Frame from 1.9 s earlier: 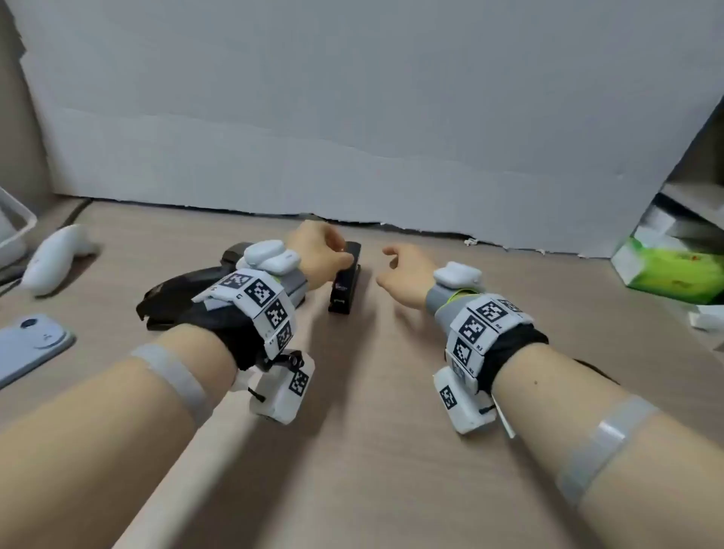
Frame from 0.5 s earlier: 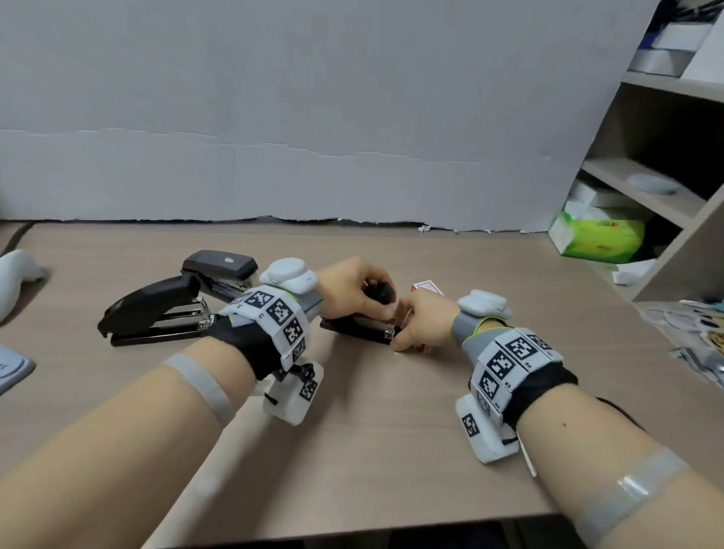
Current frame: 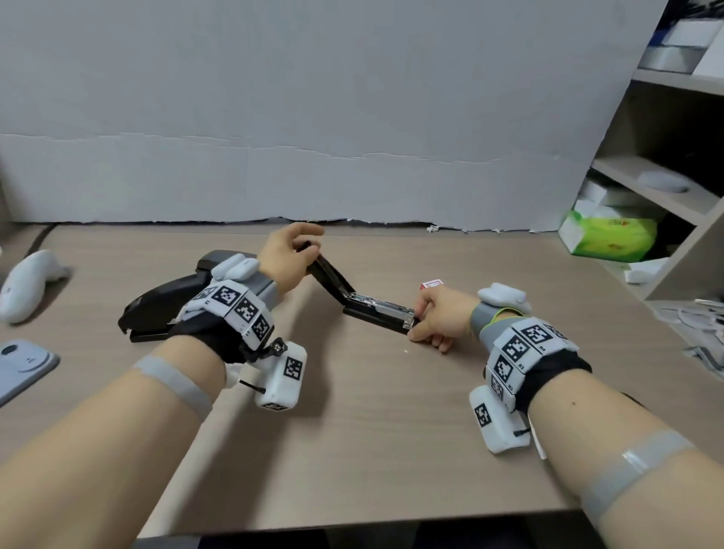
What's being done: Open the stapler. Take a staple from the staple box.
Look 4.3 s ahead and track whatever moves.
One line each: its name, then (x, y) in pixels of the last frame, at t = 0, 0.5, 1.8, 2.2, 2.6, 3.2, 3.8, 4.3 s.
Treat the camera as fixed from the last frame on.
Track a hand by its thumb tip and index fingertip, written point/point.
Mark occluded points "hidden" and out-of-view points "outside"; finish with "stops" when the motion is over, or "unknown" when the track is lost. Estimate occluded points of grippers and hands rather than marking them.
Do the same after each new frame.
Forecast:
small black stapler: (362, 308) (358, 307) (347, 291) stops
red and white staple box: (432, 284) (432, 284) (402, 267) (368, 233) (348, 236) (338, 208) (352, 219) (357, 219)
left hand: (315, 250)/(326, 236) (297, 276)/(315, 276) (380, 244)/(382, 253) (345, 232)/(351, 229) (338, 228)/(342, 225) (331, 204)/(336, 198) (330, 212)/(341, 220) (325, 216)/(336, 225)
right hand: (412, 339)/(418, 317) (413, 338)/(418, 317) (401, 287)/(397, 269) (362, 252)/(368, 229) (366, 252)/(353, 232) (357, 227)/(349, 214) (378, 222)/(361, 218) (370, 212)/(370, 213)

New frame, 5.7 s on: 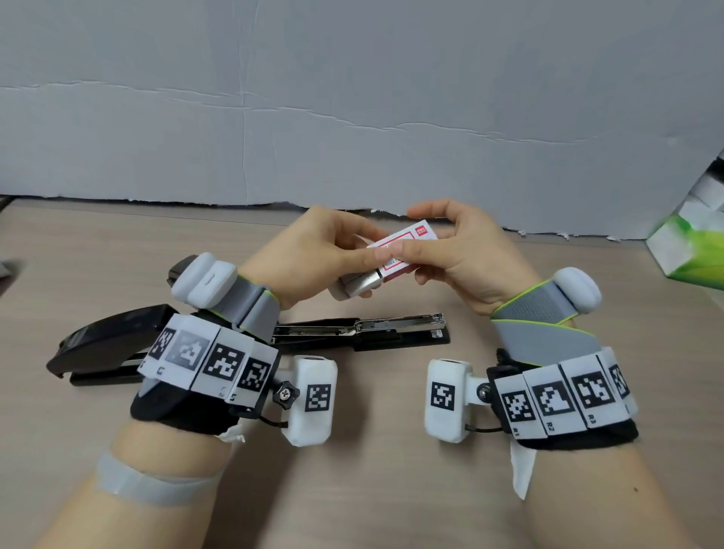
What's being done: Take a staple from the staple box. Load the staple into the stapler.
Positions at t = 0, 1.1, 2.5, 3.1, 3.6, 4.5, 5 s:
red and white staple box: (397, 252) (349, 214) (351, 263) (359, 287) (343, 286) stops
strip of staples: hidden (384, 232) (395, 231) (398, 298) (389, 321) stops
left hand: (391, 250)/(394, 245) (370, 233)/(354, 219) (337, 262)/(333, 241) (359, 297)/(343, 273) (298, 351)/(327, 329) (298, 348)/(325, 324) (318, 346)/(333, 323)
right hand: (389, 249)/(408, 217) (381, 247)/(388, 222) (401, 241)/(401, 228) (405, 301)/(397, 298) (394, 325)/(391, 321) (416, 328)/(392, 316) (441, 329)/(396, 324)

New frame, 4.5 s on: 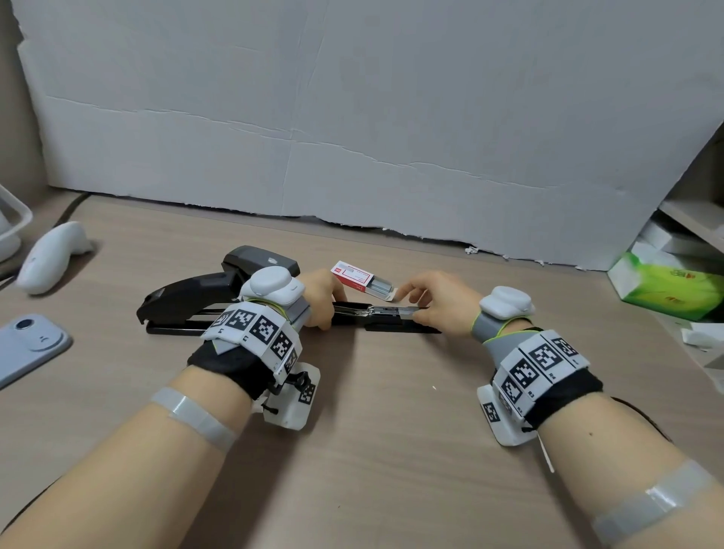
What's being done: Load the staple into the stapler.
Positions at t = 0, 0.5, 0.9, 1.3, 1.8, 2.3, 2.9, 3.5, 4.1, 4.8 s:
red and white staple box: (360, 278) (360, 278) (360, 278) (374, 283) (370, 285) (371, 289) (369, 287) (371, 287) stops
strip of staples: (391, 309) (394, 310) (409, 309) hidden hidden hidden hidden hidden hidden hidden
strip of staples: hidden hidden hidden hidden hidden hidden hidden hidden (395, 277) (391, 256)
left hand: (324, 322)/(345, 308) (340, 322)/(351, 308) (340, 324)/(350, 308) (368, 283)/(360, 272) (354, 273)/(360, 279) (360, 278)/(367, 266) (360, 279)/(363, 275) (360, 277)/(363, 275) (360, 280)/(363, 275) (382, 260)/(382, 265)
right hand: (417, 314)/(399, 305) (437, 316)/(401, 312) (458, 318)/(422, 314) (413, 290)/(399, 281) (388, 291)/(383, 290) (389, 292)/(390, 290) (390, 293)/(393, 288) (396, 289)/(397, 289) (403, 279)/(394, 281) (396, 264)/(392, 255)

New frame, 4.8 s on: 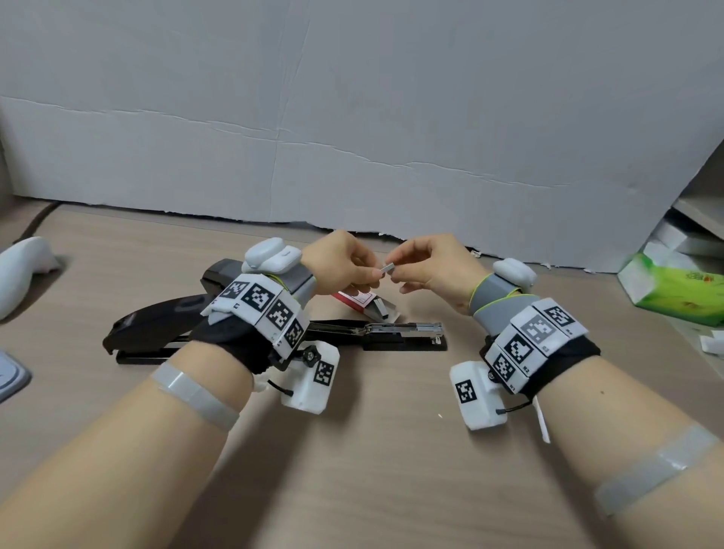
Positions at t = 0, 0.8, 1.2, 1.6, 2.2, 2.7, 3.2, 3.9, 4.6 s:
small black stapler: (369, 335) (369, 335) (371, 332) (372, 332) (373, 332) (373, 332) (372, 330) (393, 330) (422, 333)
strip of staples: (388, 268) (392, 307) (383, 321) (390, 322) (396, 320) (398, 324) hidden hidden hidden
left hand: (379, 273)/(379, 278) (343, 346)/(354, 324) (350, 337)/(361, 317) (349, 337)/(361, 316) (349, 336)/(361, 315) (349, 336)/(361, 315) (330, 340)/(342, 319) (395, 305)/(394, 279) (427, 337)/(433, 315)
right hand: (395, 277)/(389, 267) (399, 312)/(391, 308) (392, 325)/(391, 321) (397, 327)/(398, 321) (402, 319)/(405, 315) (404, 327)/(419, 319) (427, 353)/(425, 330) (434, 354)/(436, 336) (431, 343)/(428, 324)

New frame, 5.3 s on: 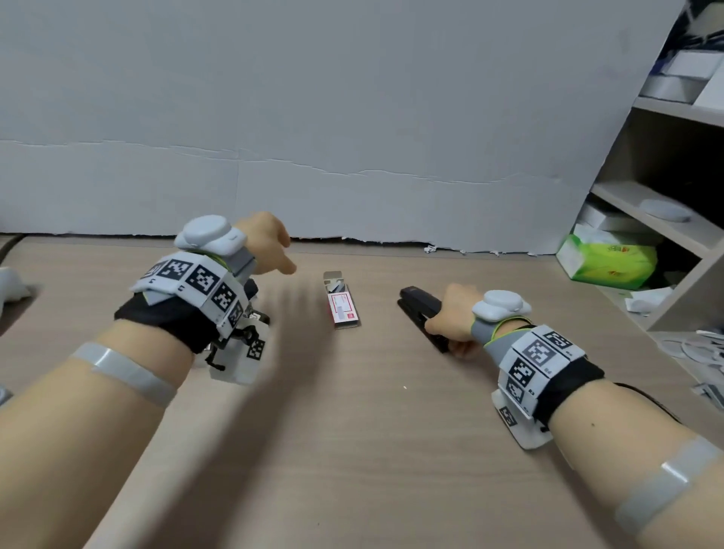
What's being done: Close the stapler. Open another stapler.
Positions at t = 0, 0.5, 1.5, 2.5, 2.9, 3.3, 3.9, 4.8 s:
small black stapler: (423, 315) (447, 319) (439, 290) stops
grey stapler: (250, 291) (250, 320) (305, 308) (317, 310) (348, 311) (345, 315) (343, 316) (334, 311)
red and white staple box: (340, 303) (340, 303) (343, 307) (364, 287) stops
left hand: (294, 270)/(285, 248) (248, 293)/(271, 287) (299, 319)/(316, 284) (319, 321)/(328, 291) (350, 319)/(354, 287) (306, 274)/(308, 279) (297, 302)/(301, 301) (336, 291)/(340, 270)
right hand: (436, 326)/(446, 332) (437, 300)/(468, 289) (325, 294)/(347, 301) (376, 306)/(388, 299) (374, 333)/(369, 318) (375, 348)/(379, 329) (367, 302)/(367, 297) (367, 348)/(378, 330)

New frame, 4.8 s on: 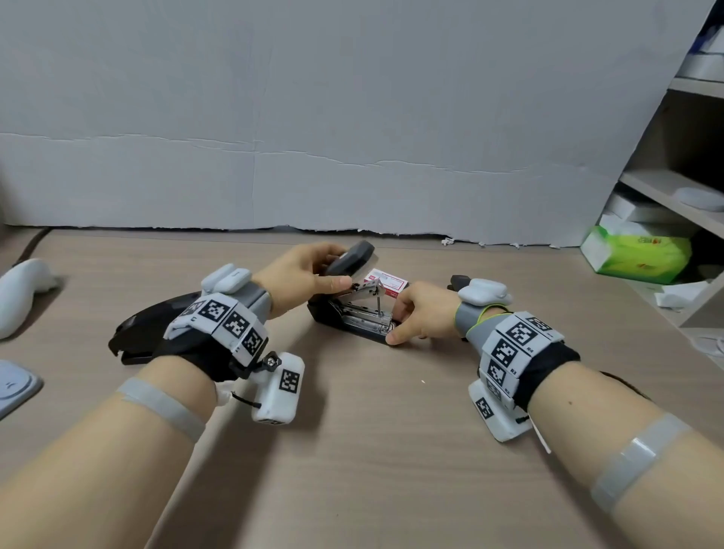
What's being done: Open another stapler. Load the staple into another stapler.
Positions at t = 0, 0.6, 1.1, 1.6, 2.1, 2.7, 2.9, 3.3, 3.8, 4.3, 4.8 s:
grey stapler: (351, 303) (331, 300) stops
strip of staples: hidden hidden hidden hidden hidden hidden hidden hidden (415, 277) (353, 305) (350, 304)
left hand: (353, 283)/(357, 263) (287, 229)/(272, 218) (264, 242)/(257, 230) (284, 249)/(280, 233) (285, 254)/(275, 232) (306, 261)/(301, 267) (313, 260)/(311, 262) (316, 260)/(317, 263) (314, 261)/(312, 266) stops
right hand: (384, 341)/(395, 323) (383, 343)/(396, 326) (381, 343)/(396, 324) (382, 345)/(397, 324) (381, 344)/(396, 324) (424, 299)/(419, 301) (433, 279)/(424, 285) (414, 295)/(427, 287) (411, 285)/(429, 279) (358, 310)/(365, 303) (356, 308)/(360, 307)

